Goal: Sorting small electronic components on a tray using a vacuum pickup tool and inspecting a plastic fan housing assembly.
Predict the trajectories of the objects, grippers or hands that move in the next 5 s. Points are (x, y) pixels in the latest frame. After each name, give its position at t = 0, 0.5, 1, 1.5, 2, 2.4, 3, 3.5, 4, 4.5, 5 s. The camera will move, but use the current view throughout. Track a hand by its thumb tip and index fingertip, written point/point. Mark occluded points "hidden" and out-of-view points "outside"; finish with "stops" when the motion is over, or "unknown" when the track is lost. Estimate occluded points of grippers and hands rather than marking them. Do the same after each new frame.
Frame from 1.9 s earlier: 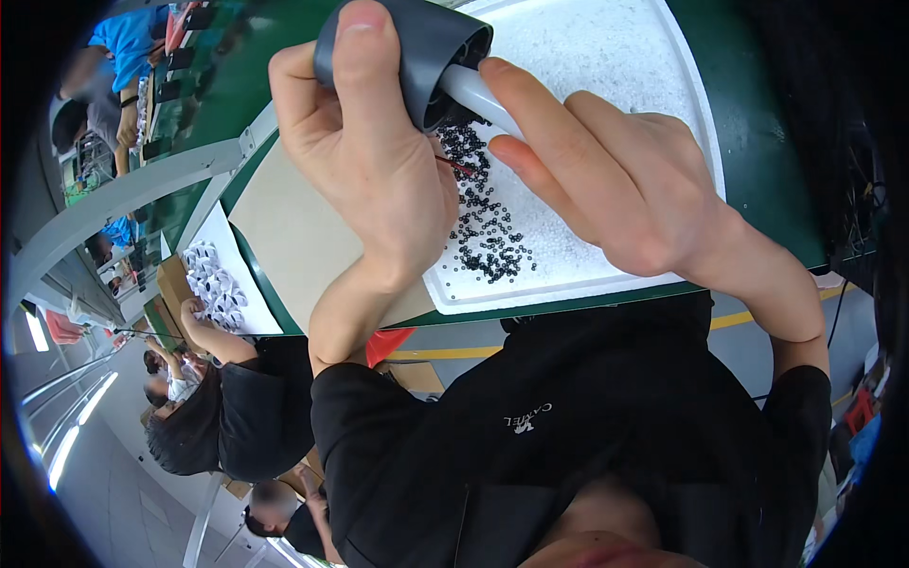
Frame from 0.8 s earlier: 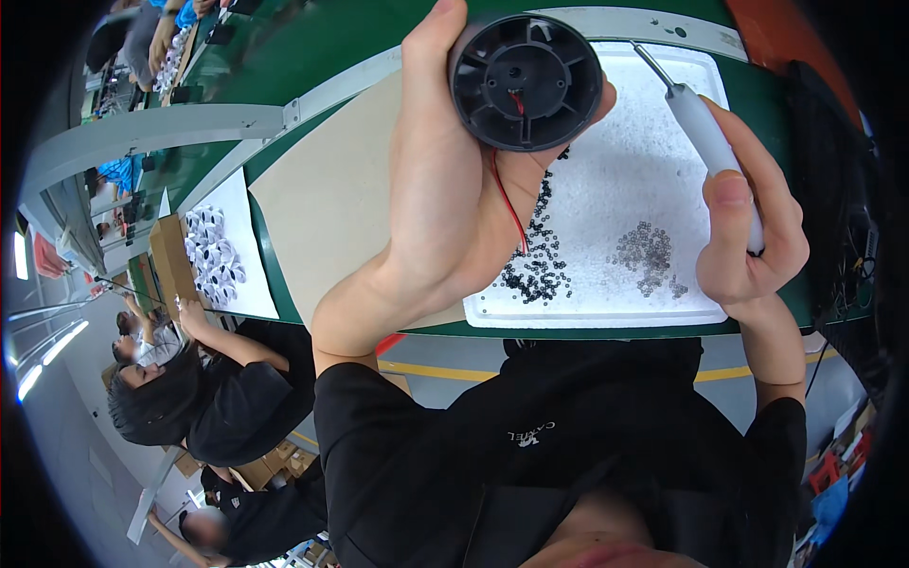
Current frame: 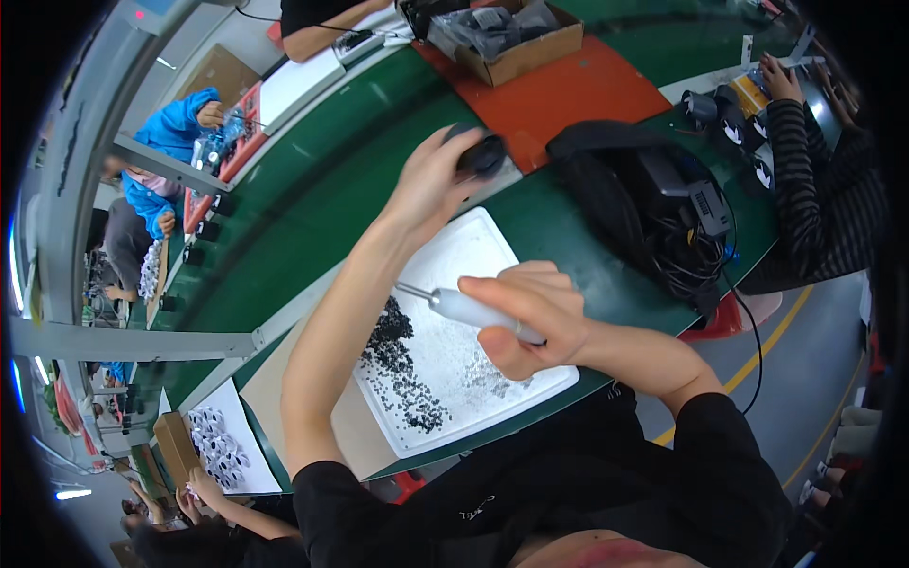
white pen-shaped pickup tool: (472, 310) (494, 276) (500, 250) (508, 262) (494, 253) (485, 297) (492, 301) (493, 303) (477, 286) (449, 340) (445, 353)
dark gray fan housing: (476, 152) (616, 25) (616, 25) hidden hidden hidden hidden hidden hidden hidden hidden
dark gray fan housing: (223, 206) (223, 206) (223, 206) (232, 195) (229, 216) (282, 300) (280, 320) (279, 321) (279, 319) hidden hidden
left hand: (474, 130)/(484, 135) (506, 49)/(514, 61) (268, 224)/(265, 227) (240, 192)/(221, 184) (234, 214)/(227, 218) (284, 287)/(267, 285) (282, 288)/(270, 285) (284, 287)/(269, 285) (280, 287)/(266, 283) stops
right hand: (480, 325)/(467, 272) (496, 296)/(491, 244) (483, 294)/(468, 270) (489, 259)/(496, 245) (464, 251)/(486, 258) (448, 321)/(494, 311) (462, 315)/(497, 309) (458, 309)/(492, 308) (446, 289)/(480, 305) (440, 340)/(434, 340) (435, 360)/(431, 353)

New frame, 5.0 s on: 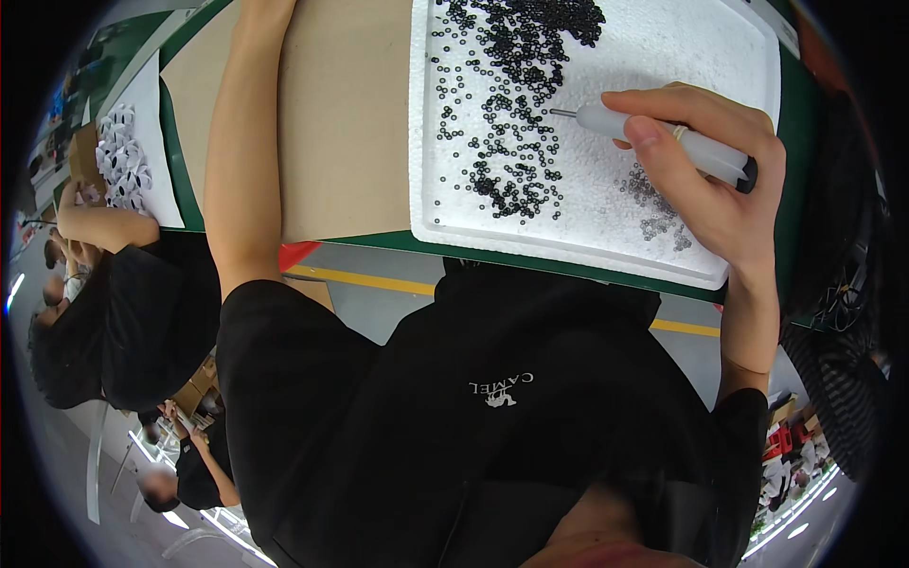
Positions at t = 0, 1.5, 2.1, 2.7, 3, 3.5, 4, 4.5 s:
white pen-shaped pickup tool: (658, 136) (708, 127) (777, 123) (780, 97) (777, 96) (814, 146) hidden hidden
right hand: (633, 131)/(616, 107) (687, 126)/(666, 116) (772, 175)/(765, 100) (763, 111)/(777, 61) (761, 107)/(774, 67) (816, 134)/(795, 85) unknown

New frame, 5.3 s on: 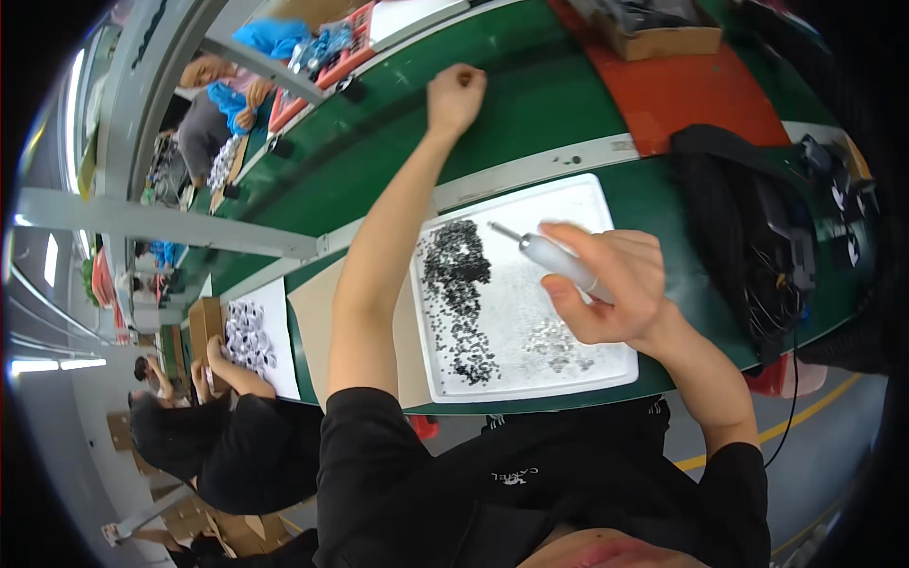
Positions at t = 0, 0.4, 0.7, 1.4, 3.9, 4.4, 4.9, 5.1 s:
white pen-shaped pickup tool: (560, 263) (610, 197) (611, 207) (565, 289) (519, 320) (547, 303) (545, 286) (542, 276)
left hand: (481, 72)/(477, 76) (358, 101)/(326, 84) (349, 90)/(332, 89) (355, 181)/(337, 178) unknown
right hand: (549, 275)/(552, 233) (569, 211)/(578, 170) (599, 199)/(595, 188) (519, 299)/(562, 304) (513, 332)/(497, 315) (525, 304)/(535, 298) (525, 281)/(536, 290) (535, 261)/(529, 271)

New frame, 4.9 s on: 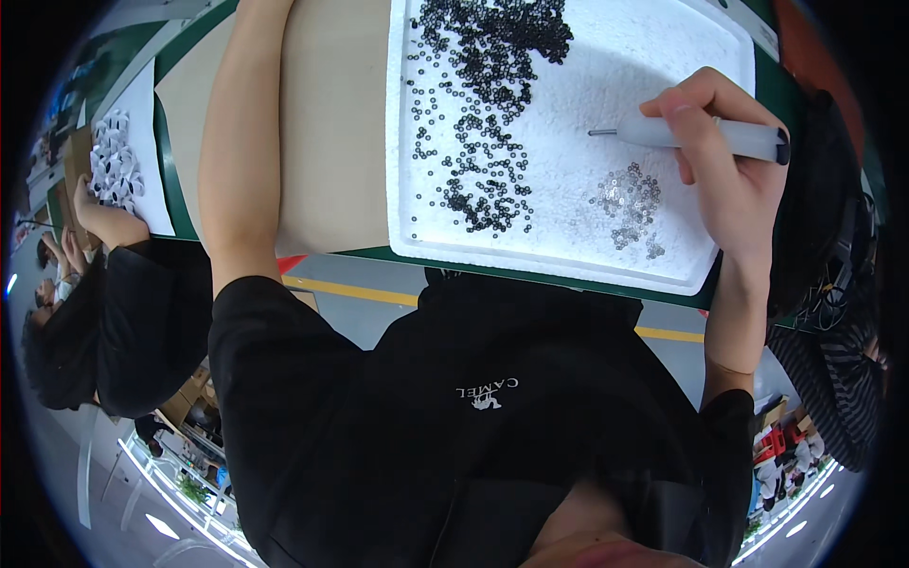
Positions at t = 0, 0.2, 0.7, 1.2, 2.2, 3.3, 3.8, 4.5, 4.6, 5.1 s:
white pen-shaped pickup tool: (687, 135) (709, 125) (687, 103) (690, 81) (702, 100) (837, 200) (837, 184) (845, 164) (821, 131) (735, 138)
right hand: (665, 108)/(653, 124) (717, 100)/(676, 96) (678, 119)/(672, 62) (676, 92)/(699, 39) (683, 98)/(715, 44) (823, 206)/(858, 166) (821, 192)/(857, 154) (817, 95)/(824, 79) (820, 101)/(821, 80) (666, 114)/(706, 158)

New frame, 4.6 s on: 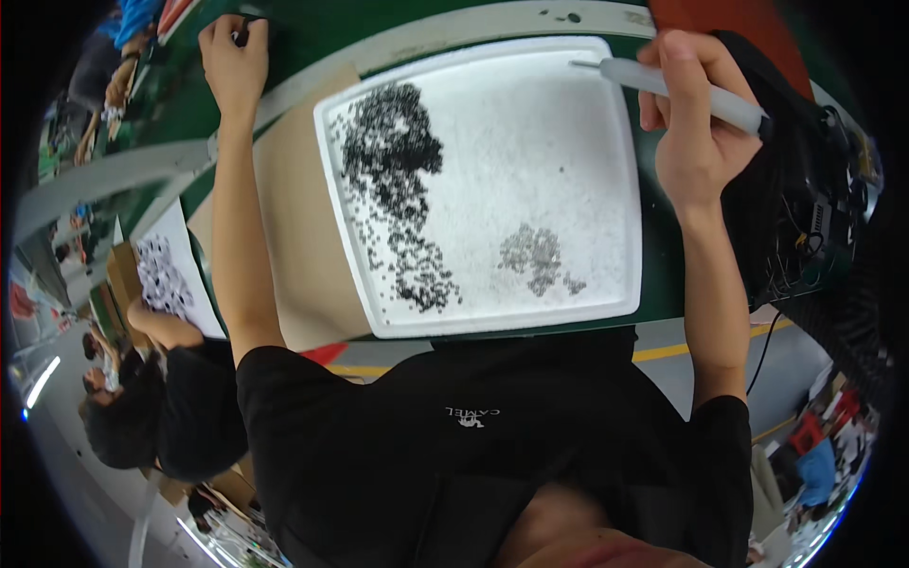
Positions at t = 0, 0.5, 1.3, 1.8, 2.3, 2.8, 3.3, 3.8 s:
white pen-shaped pickup tool: (679, 89) (596, 159) (586, 165) (585, 148) (517, 238) (502, 249) (497, 255) (538, 216)
left hand: (259, 17)/(244, 21) (277, 60)/(252, 56) (296, 56)/(271, 37) (300, 56)/(277, 35) stops
right hand: (664, 59)/(652, 35) (529, 173)/(582, 191) (522, 170)/(570, 187) (537, 149)/(565, 170) (476, 234)/(482, 229) (466, 253)/(460, 240) (459, 259)/(459, 245) (483, 209)/(506, 211)

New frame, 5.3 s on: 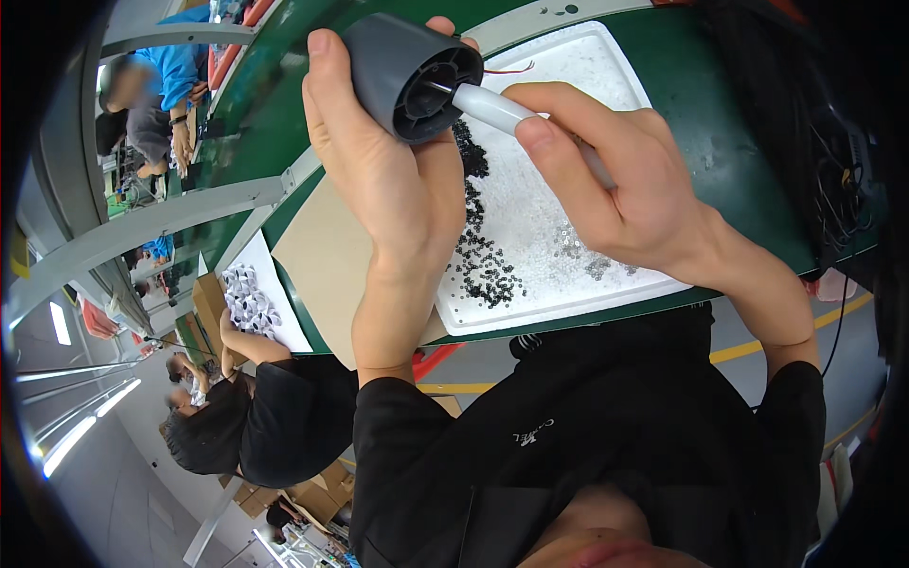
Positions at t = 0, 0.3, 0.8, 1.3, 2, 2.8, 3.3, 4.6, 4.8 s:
white pen-shaped pickup tool: (525, 125) (524, 140) (528, 127) (550, 92) (667, 148) (621, 36) (601, 128) (612, 129) (609, 142)
dark gray fan housing: (412, 77) (443, 85) (444, 81) (386, 84) outside hidden hidden hidden hidden
left hand: (304, 49)/(375, 26) (358, 49)/(399, 80) (354, 43)/(393, 77) (313, 66)/(372, 49) outside (313, 41)/(326, 44) (335, 73)/(327, 77) stops
right hand: (533, 133)/(506, 99) (532, 152)/(513, 114) (523, 130)/(501, 103) (564, 102)/(528, 81) (676, 180)/(632, 86) (585, 75)/(554, 3) (566, 115)/(582, 131) (566, 149)/(605, 160) (566, 146)/(602, 161)

